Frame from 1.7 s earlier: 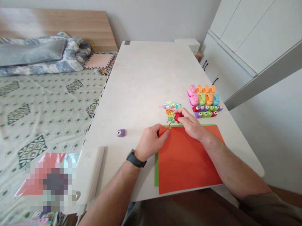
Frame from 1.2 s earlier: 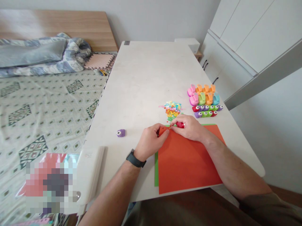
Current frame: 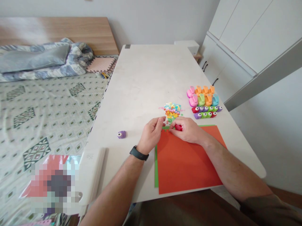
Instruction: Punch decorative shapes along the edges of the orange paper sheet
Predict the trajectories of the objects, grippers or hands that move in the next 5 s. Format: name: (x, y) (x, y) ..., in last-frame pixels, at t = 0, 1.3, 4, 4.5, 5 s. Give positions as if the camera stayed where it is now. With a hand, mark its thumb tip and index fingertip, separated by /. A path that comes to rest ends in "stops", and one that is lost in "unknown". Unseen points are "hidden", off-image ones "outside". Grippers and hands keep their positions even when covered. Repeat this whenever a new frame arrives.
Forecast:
red one-eyed craft punch: (178, 127) hidden (219, 116) stops
purple one-eyed craft punch: (122, 134) (122, 134) (129, 121) (175, 126) (175, 127)
left hand: (164, 119)/(167, 119) (169, 131)/(169, 132) unknown

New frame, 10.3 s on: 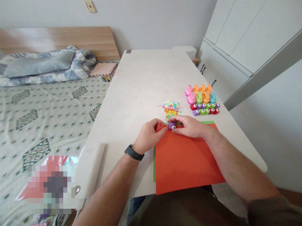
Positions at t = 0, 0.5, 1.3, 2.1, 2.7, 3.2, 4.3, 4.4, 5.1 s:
purple one-eyed craft punch: (172, 126) (172, 125) (172, 125) (172, 125) (172, 126) (172, 127) (174, 112) (175, 111) (176, 110)
left hand: (167, 128)/(165, 128) (167, 127)/(165, 127) (166, 126)/(165, 127) (166, 127)/(165, 127) (174, 131)/(169, 127) (174, 132)/(170, 130) (168, 128)/(169, 128) stops
right hand: (173, 131)/(166, 122) (173, 131)/(167, 122) (173, 132)/(167, 123) (172, 131)/(169, 126) (173, 131)/(168, 126) (173, 132)/(168, 127) (176, 111)/(172, 113) (177, 108)/(172, 112) (177, 108)/(174, 110)

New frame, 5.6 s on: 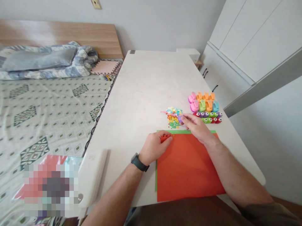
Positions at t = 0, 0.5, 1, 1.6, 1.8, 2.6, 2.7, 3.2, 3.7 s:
purple one-eyed craft punch: (181, 119) (182, 118) (182, 119) (183, 119) (183, 120) (180, 121) (178, 120) (176, 119) (171, 117)
right hand: (182, 118)/(178, 117) (183, 116)/(180, 118) (183, 116)/(181, 119) (183, 116)/(181, 119) (184, 116)/(182, 119) (182, 118)/(179, 122) (181, 118)/(177, 121) (179, 117)/(174, 119) (173, 113)/(169, 116)

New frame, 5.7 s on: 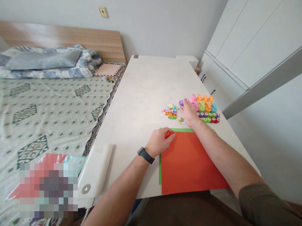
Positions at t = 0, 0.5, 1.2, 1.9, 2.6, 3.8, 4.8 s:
purple one-eyed craft punch: hidden (181, 103) (186, 108) (188, 111) (181, 116) (174, 114) (188, 108)

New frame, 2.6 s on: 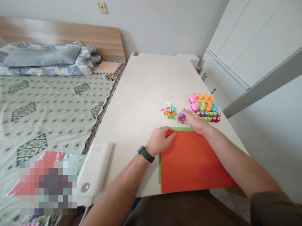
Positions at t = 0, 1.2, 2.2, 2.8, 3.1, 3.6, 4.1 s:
purple one-eyed craft punch: (182, 115) (174, 113) (189, 106) (216, 116) (224, 120) stops
right hand: (182, 109)/(180, 116) (175, 108)/(172, 114) (192, 103)/(189, 109) unknown

